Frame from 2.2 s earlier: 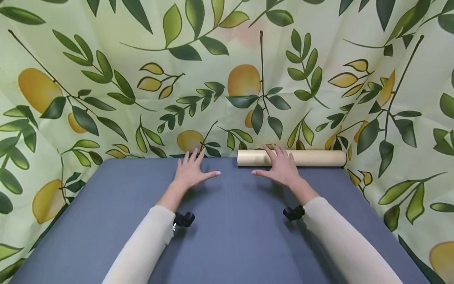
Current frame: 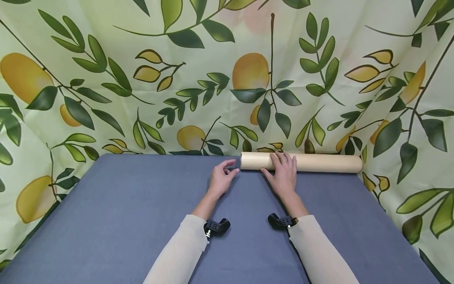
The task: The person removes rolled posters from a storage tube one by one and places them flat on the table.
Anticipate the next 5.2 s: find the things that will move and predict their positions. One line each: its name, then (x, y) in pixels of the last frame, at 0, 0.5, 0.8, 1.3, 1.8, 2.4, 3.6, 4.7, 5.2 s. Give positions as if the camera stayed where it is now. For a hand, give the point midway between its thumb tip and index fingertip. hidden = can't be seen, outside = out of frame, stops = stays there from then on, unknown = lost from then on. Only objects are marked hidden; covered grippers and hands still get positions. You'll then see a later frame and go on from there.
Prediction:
tan cardboard tube: (301, 163) (295, 163) (292, 163) (291, 163) (292, 164) hidden (294, 163) stops
photo poster with white back: hidden hidden hidden hidden hidden (230, 161) (229, 163) (225, 162) (221, 162)
left hand: (239, 166) (239, 165) (237, 166) (234, 165) (234, 165) (233, 165) (229, 165) (215, 164) (208, 164)

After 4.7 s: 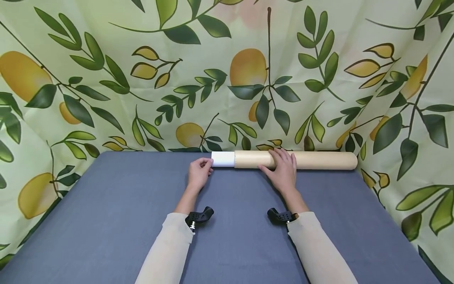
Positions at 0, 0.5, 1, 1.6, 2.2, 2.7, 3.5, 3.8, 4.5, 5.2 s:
photo poster with white back: (223, 159) (219, 159) (214, 159) (206, 159) (194, 161) (186, 160) (187, 159) (183, 162) (185, 168) (186, 167)
left hand: (214, 161) (207, 161) (195, 161) (180, 162) (153, 164) (140, 166) (143, 165) (138, 166) (140, 169) (142, 170)

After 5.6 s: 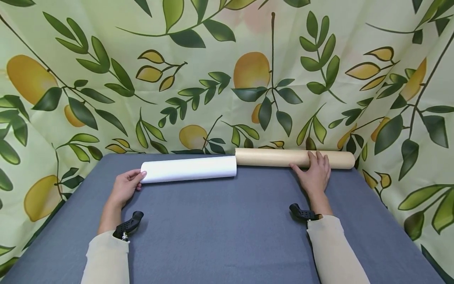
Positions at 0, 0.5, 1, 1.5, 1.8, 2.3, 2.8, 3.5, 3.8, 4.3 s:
tan cardboard tube: (295, 159) (294, 158) (292, 158) (289, 157) (283, 156) (278, 156) (278, 156) (260, 154) (252, 154) (236, 153)
photo poster with white back: (189, 169) (189, 170) (187, 174) (192, 177) (204, 174) (215, 171) (222, 171) stops
left hand: (145, 173) (144, 174) (141, 176) (148, 176) (160, 175) (173, 172) (178, 172) stops

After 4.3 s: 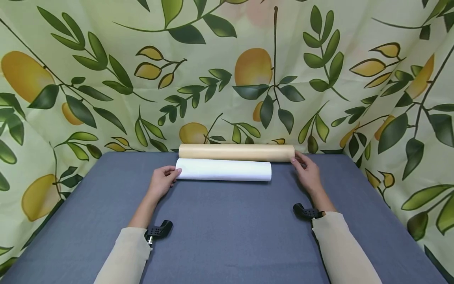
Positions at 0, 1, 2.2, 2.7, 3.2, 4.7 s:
tan cardboard tube: (237, 152) (226, 156) stops
left hand: (180, 170) (180, 171) (186, 182) (183, 172) (184, 169) (184, 167)
right hand: (297, 154) (294, 161) (276, 174) (274, 172) (275, 173) (277, 175)

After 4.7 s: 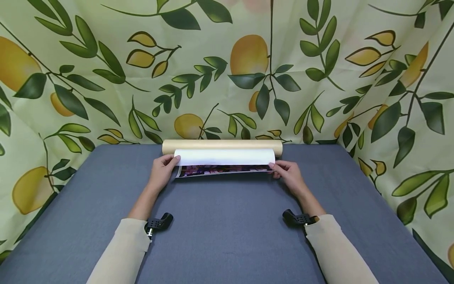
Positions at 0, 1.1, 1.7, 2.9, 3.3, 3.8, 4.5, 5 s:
left hand: (180, 159) (177, 149) (174, 151) (183, 163) (184, 170) stops
right hand: (273, 166) (278, 163) (274, 164) (281, 158) (282, 163) stops

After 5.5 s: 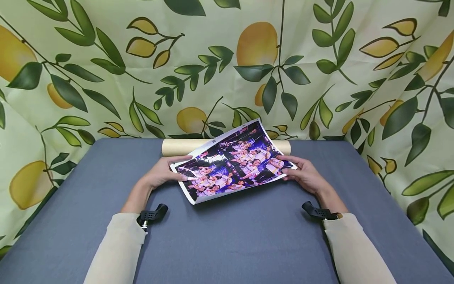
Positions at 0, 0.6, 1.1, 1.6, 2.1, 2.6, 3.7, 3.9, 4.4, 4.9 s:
photo poster with white back: (231, 163) (232, 165) (231, 172) (230, 167) (230, 168) (233, 168) (240, 150) (240, 152) (238, 162) (243, 169)
left hand: (190, 168) (192, 168) (190, 165) (188, 163) (189, 164) (189, 165) (195, 176) (202, 181) (209, 191) (207, 191)
right hand: (284, 165) (280, 170) (281, 169) (286, 163) (289, 163) (291, 160) (299, 157) (297, 162) (294, 169) (297, 163)

